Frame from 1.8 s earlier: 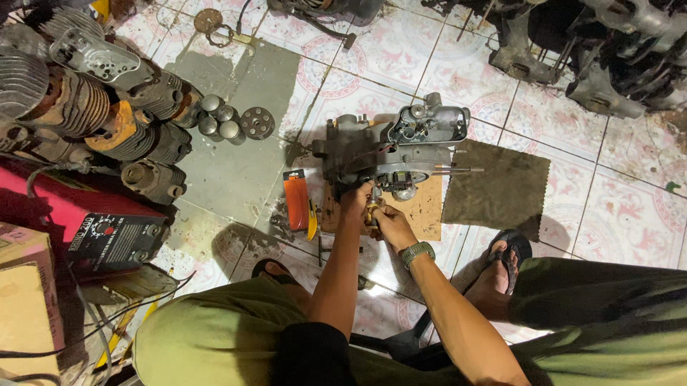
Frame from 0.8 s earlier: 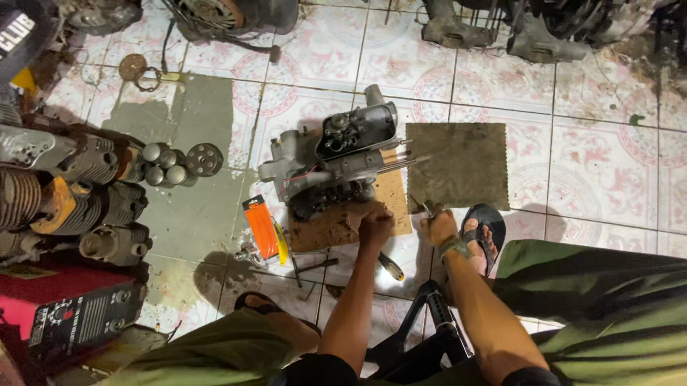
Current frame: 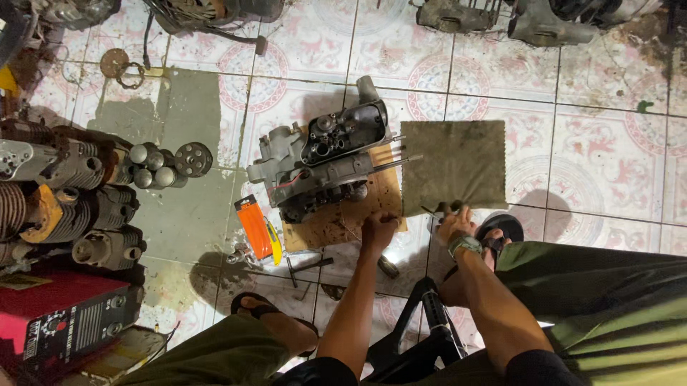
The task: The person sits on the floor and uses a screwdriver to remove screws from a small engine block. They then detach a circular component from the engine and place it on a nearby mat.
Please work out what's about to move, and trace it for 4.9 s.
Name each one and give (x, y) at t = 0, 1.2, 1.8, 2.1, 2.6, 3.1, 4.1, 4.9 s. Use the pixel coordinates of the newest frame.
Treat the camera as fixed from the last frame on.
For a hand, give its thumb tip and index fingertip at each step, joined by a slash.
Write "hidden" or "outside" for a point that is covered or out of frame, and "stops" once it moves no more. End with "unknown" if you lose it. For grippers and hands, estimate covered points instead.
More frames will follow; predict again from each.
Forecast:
yellow-handled screwdriver: (436, 216) (435, 150) (465, 147) (523, 191) (505, 195) (503, 205) (460, 168) (351, 212)
left hand: (400, 224)/(399, 220) (419, 200)/(416, 193) (415, 208)/(411, 188) (410, 197)/(407, 193) (406, 209)/(397, 208) (405, 209)/(402, 208) (412, 223)/(403, 210) (329, 208)/(330, 210)
right hand: (441, 217)/(445, 207) (425, 155)/(431, 158) (452, 143)/(459, 146) (511, 193)/(518, 197) (500, 202)/(504, 210) (493, 214)/(499, 217) (451, 173)/(469, 165) (355, 213)/(345, 216)

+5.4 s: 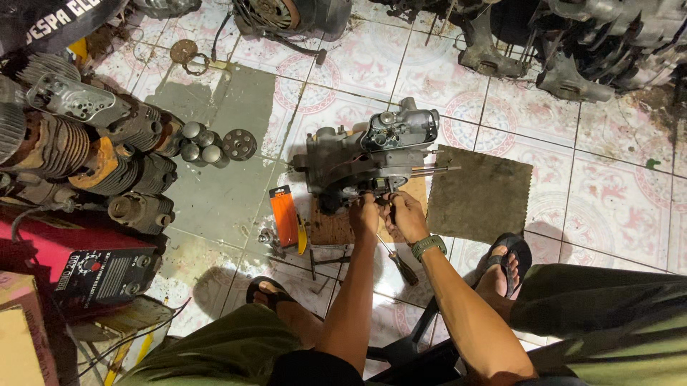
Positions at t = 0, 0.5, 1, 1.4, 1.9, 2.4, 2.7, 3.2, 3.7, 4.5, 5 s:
left hand: (373, 196)/(379, 207) (374, 199)/(368, 198) (383, 190)/(383, 182) (382, 192)/(387, 179) (379, 187)/(383, 178) (387, 186)/(385, 180) (390, 186)/(385, 179) (394, 184)/(383, 181) (380, 206)/(373, 209) (391, 208)/(392, 213) (387, 207)/(389, 213)
right hand: (395, 199)/(382, 200) (394, 195)/(385, 203) (386, 198)/(381, 204) (390, 195)/(387, 204) (391, 198)/(386, 205) (386, 200)/(389, 203) (392, 200)/(389, 204) (392, 195)/(387, 207) (396, 197)/(390, 201) (393, 182)/(392, 185) (393, 181)/(391, 181)

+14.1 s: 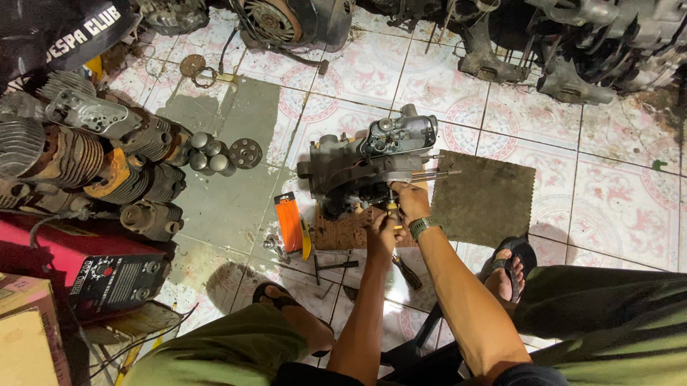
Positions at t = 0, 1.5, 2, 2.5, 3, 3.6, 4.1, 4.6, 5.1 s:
left hand: (396, 216)/(395, 216) (397, 216)/(398, 220) (395, 224)/(398, 228) (390, 230)/(393, 230) (391, 229)/(392, 230) (391, 229)/(391, 230) (390, 228)/(392, 228) (392, 224)/(395, 225) (400, 220)/(399, 220)

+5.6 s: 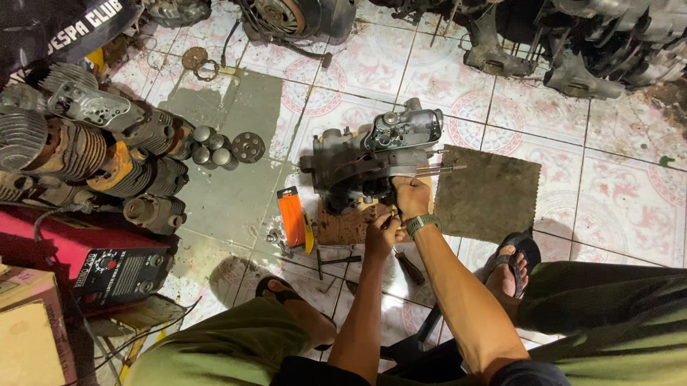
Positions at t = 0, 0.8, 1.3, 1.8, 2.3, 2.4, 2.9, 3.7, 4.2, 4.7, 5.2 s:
yellow-handled screwdriver: (395, 217) (396, 215) (401, 219) (423, 217) (429, 208) (430, 209) (432, 209) (430, 210) (430, 210) (423, 215) (414, 218)
small metal screw: hidden hidden (426, 203) (462, 175) (461, 161) (462, 159) (463, 155) (464, 153) (463, 152) (458, 156) (458, 156)
left hand: (400, 218)/(398, 217) (402, 220)/(399, 219) (403, 226)/(402, 227) (427, 220)/(423, 221) (430, 217)/(427, 217) (431, 218)/(427, 217) (431, 217)/(428, 216) (429, 218)/(426, 217) (430, 218)/(427, 218) (427, 224)/(421, 224) (421, 226)/(415, 228)
right hand: (393, 182)/(393, 180) (399, 185)/(398, 181) (432, 202)/(433, 199) (464, 179)/(464, 179) (459, 167)/(461, 163) (458, 169)/(460, 164) (460, 163)/(460, 158) (458, 164)/(461, 159) (458, 162)/(462, 157) (473, 177)/(478, 173) (426, 209)/(428, 218)

